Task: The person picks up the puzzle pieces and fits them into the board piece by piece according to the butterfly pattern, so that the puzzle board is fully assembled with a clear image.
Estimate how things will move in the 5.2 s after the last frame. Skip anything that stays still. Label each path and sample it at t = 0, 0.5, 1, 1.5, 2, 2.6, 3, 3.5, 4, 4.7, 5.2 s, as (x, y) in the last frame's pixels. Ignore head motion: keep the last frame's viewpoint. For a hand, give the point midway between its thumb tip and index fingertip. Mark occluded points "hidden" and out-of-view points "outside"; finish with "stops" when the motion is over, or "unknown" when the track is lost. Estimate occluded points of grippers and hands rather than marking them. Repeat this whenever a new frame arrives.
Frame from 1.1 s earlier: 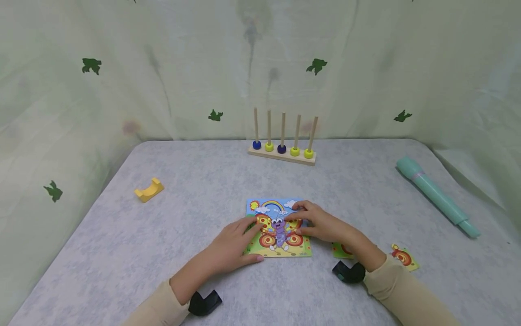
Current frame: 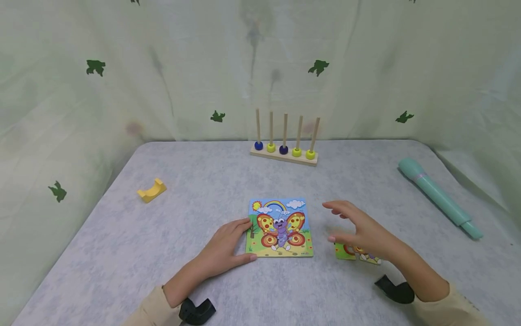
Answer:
green puzzle piece with orange wing: (346, 249) (346, 249) (346, 246) (343, 240) (301, 236) (270, 241) (264, 241) stops
right hand: (317, 221) (332, 239) (334, 245) (330, 239) (291, 233) (260, 240) (255, 240) (254, 240) (282, 239) (350, 240) (354, 251)

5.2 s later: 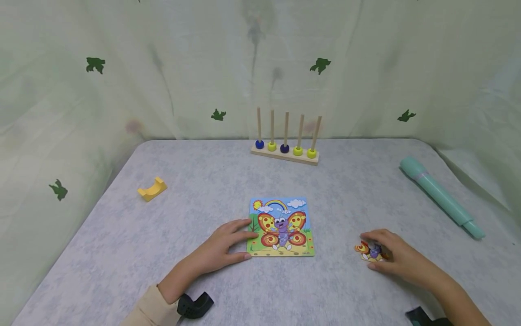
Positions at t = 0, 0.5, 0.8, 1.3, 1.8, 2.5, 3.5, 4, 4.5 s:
purple butterfly body puzzle piece: (371, 251) (371, 252) (370, 250) (339, 241) (291, 239) (281, 239) stops
right hand: (355, 250) (356, 252) (354, 247) (322, 241) (277, 239) (267, 241) stops

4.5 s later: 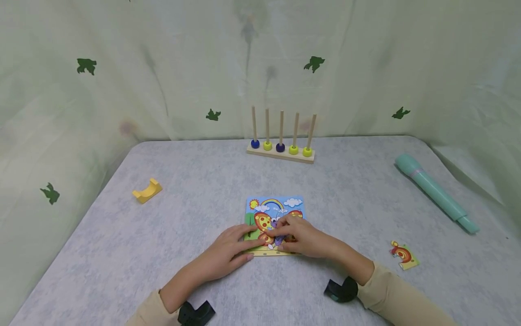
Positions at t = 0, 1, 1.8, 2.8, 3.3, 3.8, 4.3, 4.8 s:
red-orange wing puzzle piece: (405, 255) hidden (405, 255) (403, 260) (372, 240) (306, 235) (297, 239) (296, 239)
right hand: (265, 240) (353, 225) (391, 252) (385, 259) (358, 242) (295, 236) (283, 239) (283, 236)

